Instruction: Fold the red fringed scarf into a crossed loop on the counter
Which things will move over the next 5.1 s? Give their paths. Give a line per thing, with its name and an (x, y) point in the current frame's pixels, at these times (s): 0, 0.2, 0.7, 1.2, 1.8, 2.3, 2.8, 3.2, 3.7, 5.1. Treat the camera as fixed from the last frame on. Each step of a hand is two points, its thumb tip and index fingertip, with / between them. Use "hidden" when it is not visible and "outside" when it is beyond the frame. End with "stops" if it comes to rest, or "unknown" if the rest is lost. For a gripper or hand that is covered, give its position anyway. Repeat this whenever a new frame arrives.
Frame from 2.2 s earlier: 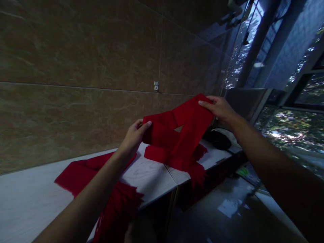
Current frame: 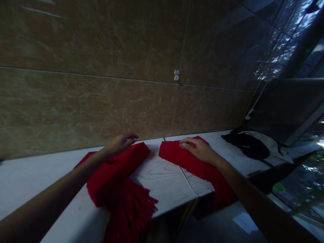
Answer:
left hand: (139, 141)/(138, 140) (107, 144)/(104, 146) (105, 154)/(112, 151) (108, 158)/(114, 153) (107, 158)/(112, 153) (105, 163)/(111, 157) (88, 151)/(92, 150) (63, 141)/(93, 136) (74, 143)/(103, 139) (78, 143)/(106, 140)
right hand: (181, 145)/(177, 145) (159, 183)/(164, 189) (129, 148)/(129, 144) (129, 151)/(129, 148) (133, 149)/(134, 145) (134, 147)/(135, 144) (134, 147)/(134, 144) (114, 154)/(110, 150) (103, 162)/(86, 158) (100, 166)/(89, 163)

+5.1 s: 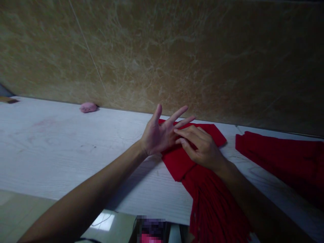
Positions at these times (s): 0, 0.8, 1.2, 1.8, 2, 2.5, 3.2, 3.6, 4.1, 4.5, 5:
left hand: (161, 105)/(187, 108) (164, 105)/(187, 107) (171, 111)/(192, 114) (178, 114)/(195, 119) (177, 114)/(194, 118) (181, 116)/(194, 121) (178, 114)/(189, 113) (184, 121)/(189, 111) (194, 127)/(197, 115) (193, 128)/(197, 113) (192, 128)/(194, 112)
right hand: (182, 140)/(171, 132) (180, 140)/(171, 131) (182, 135)/(179, 138) (183, 138)/(183, 141) (183, 137)/(182, 140) (183, 138)/(182, 142) (181, 137)/(180, 138) (180, 137)/(183, 139) stops

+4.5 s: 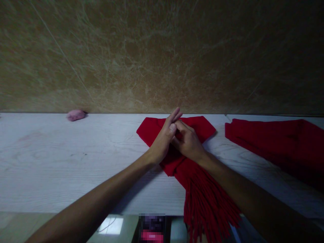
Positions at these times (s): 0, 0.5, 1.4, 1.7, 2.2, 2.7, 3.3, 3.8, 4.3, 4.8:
left hand: (175, 123)/(181, 107) (175, 123)/(178, 107) (151, 120)/(152, 117) (151, 121)/(148, 116) (151, 120)/(147, 126) (151, 121)/(147, 126) (151, 121)/(147, 123) (151, 117)/(149, 112) (146, 112)/(146, 123) (147, 117)/(146, 120)
right hand: (166, 134)/(171, 134) (167, 134)/(172, 135) (189, 120)/(187, 116) (191, 119)/(191, 115) (198, 116)/(199, 121) (197, 116)/(198, 121) (198, 116)/(199, 119) (200, 113)/(201, 115) (209, 107)/(202, 118) (203, 112)/(203, 121)

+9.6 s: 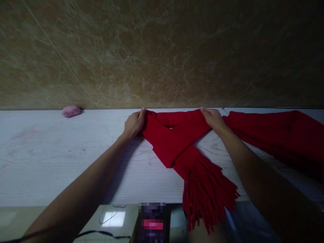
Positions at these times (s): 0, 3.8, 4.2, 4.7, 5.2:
left hand: (145, 108)/(145, 120) (160, 64)/outside (152, 100)/(154, 102) (145, 113)/(145, 114) (145, 112)/(145, 118)

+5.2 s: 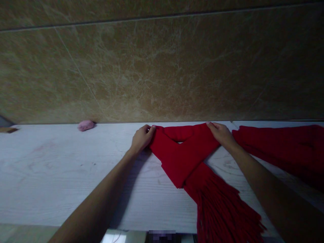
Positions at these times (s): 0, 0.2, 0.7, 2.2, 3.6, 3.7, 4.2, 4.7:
right hand: (205, 122)/(207, 131) (205, 121)/(206, 131) (204, 121)/(206, 131) (207, 119)/(213, 131) (206, 119)/(210, 131) stops

